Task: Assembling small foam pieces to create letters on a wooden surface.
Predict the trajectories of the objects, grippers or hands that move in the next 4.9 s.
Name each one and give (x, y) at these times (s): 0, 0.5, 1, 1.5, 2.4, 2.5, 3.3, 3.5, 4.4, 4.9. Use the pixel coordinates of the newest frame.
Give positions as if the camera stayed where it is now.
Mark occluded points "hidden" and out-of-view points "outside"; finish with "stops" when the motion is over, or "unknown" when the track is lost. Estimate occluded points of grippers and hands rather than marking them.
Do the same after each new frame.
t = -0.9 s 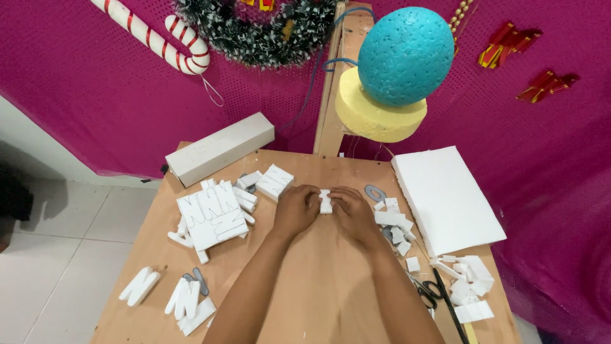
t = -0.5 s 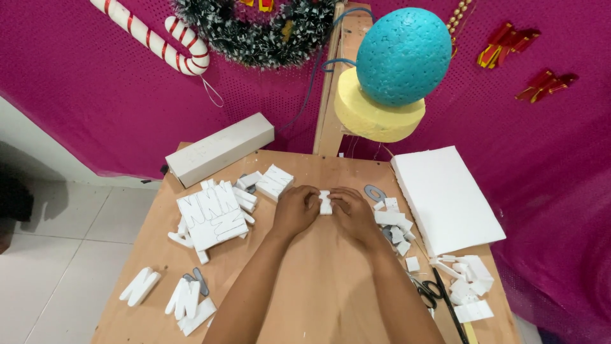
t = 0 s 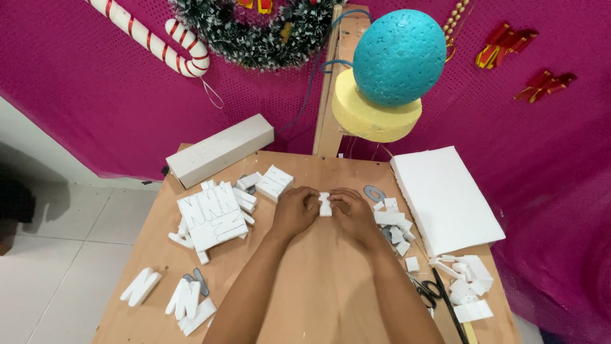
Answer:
small white rectangular foam block: (326, 204) (326, 206) (324, 207) (324, 209) (325, 213) (325, 213) (325, 215) (325, 217) (326, 219) (325, 222)

